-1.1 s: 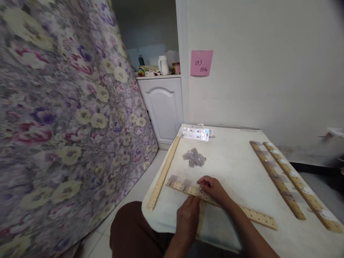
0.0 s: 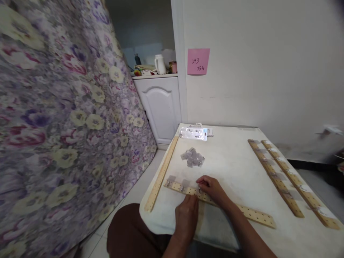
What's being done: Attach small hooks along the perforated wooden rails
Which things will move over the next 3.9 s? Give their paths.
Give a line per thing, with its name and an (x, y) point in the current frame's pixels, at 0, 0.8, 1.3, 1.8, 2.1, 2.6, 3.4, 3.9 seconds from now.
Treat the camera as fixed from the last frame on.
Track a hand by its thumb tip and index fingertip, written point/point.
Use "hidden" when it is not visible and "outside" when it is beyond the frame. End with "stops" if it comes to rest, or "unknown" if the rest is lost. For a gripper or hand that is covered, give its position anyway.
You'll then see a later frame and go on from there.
left hand: (195, 200)/(199, 202) (196, 201)/(200, 202) (196, 203)/(201, 201) (196, 203)/(201, 201) (197, 205)/(202, 199) (199, 206)/(204, 200) (197, 208)/(204, 199) (193, 208)/(200, 203)
right hand: (201, 186)/(198, 184) (201, 186)/(198, 183) (201, 186)/(198, 184) (202, 186)/(199, 184) (202, 186)/(199, 184) (204, 186)/(199, 184) (205, 193)/(200, 184) (209, 187)/(201, 189)

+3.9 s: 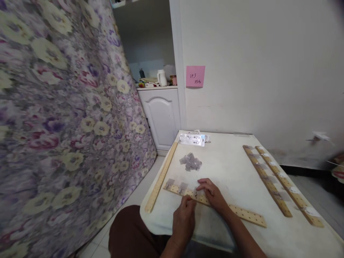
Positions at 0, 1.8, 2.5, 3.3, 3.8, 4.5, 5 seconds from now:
clear adhesive hook: hidden (210, 168) (242, 190) (229, 208) (229, 212) (222, 210) (214, 196)
clear adhesive hook: hidden (207, 167) (231, 191) (231, 191) (231, 191) hidden hidden
clear adhesive hook: hidden (206, 166) (230, 180) stops
left hand: (190, 209)/(196, 204) (191, 210)/(198, 206) (190, 207)/(195, 212) (225, 206)/(221, 212) (225, 209)/(223, 214) (212, 211)/(214, 213) (210, 214)/(214, 212)
right hand: (205, 189)/(198, 191) (211, 169)/(211, 171) (247, 193)/(244, 189) (237, 211)/(230, 201) (233, 207)/(231, 204) (223, 203)/(224, 203) (216, 193)/(213, 193)

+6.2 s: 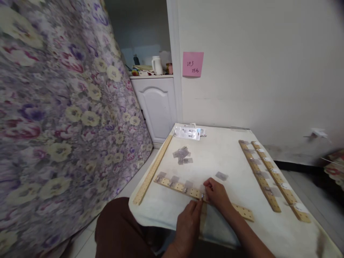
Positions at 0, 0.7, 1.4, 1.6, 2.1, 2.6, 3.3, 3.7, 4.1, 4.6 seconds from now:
clear adhesive hook: hidden hidden hidden hidden hidden hidden (221, 188) (229, 188) (229, 192) (225, 202)
left hand: (197, 214)/(203, 201) (197, 214)/(203, 201) (197, 214)/(203, 201) (197, 214)/(204, 201) (197, 213)/(204, 201) (197, 213)/(204, 200) (197, 212)/(204, 203) (196, 212)/(203, 203) (221, 218)/(223, 211) (224, 212)/(223, 208)
right hand: (209, 188)/(205, 187) (209, 188)/(205, 187) (205, 191)/(204, 187) (205, 192)/(204, 187) (205, 192)/(204, 187) (210, 189)/(208, 184) (223, 191)/(219, 185) (231, 189)/(230, 187) (232, 192)/(229, 188) (231, 198)/(227, 196)

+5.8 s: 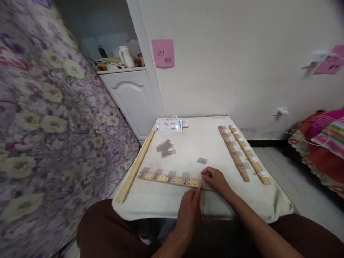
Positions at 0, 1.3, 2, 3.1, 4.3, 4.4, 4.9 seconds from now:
left hand: (195, 205)/(202, 189) (194, 206)/(201, 188) (194, 206)/(200, 189) (194, 205)/(200, 189) (192, 207)/(200, 190) (192, 207)/(200, 190) (192, 193)/(195, 186)
right hand: (205, 177)/(202, 175) (202, 179)/(202, 176) (202, 182)/(202, 176) (202, 183)/(202, 176) (204, 163)/(205, 160) (205, 163)/(206, 160) (208, 165)/(208, 166)

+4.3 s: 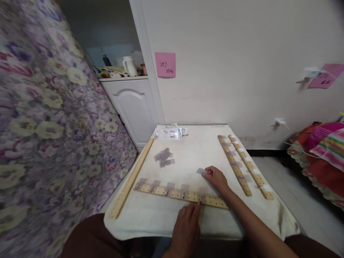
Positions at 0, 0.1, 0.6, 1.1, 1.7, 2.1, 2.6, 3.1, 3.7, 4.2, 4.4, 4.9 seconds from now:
clear adhesive hook: (202, 171) (202, 172) (203, 175) (203, 198) (206, 202) (221, 192) (220, 195) stops
left hand: (191, 225)/(201, 205) (192, 225)/(201, 205) (193, 210)/(196, 201) (200, 198)/(199, 206) (204, 205)/(203, 210) (216, 220)/(217, 220) (216, 226)/(222, 225) (215, 224)/(221, 218) (213, 220)/(220, 205) stops
right hand: (205, 175)/(206, 171) (206, 175)/(206, 172) (209, 178)/(209, 179) (214, 199)/(207, 199) (213, 195)/(208, 191) (219, 189)/(218, 188) (218, 192)/(215, 190) (218, 191)/(216, 191) (218, 190)/(215, 190) (219, 196)/(216, 190) stops

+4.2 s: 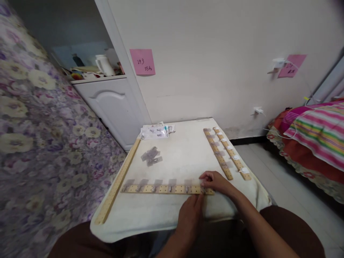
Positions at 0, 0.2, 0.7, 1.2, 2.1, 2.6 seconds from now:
left hand: (199, 209)/(204, 195) (199, 208)/(204, 194) (200, 206)/(205, 194) (200, 207)/(205, 194) (192, 218)/(200, 207) (146, 226)/(153, 217)
right hand: (203, 186)/(200, 181) (204, 188)/(200, 181) (204, 187)/(200, 181) (203, 187)/(201, 181) (201, 179)/(200, 181) (174, 197)/(170, 191)

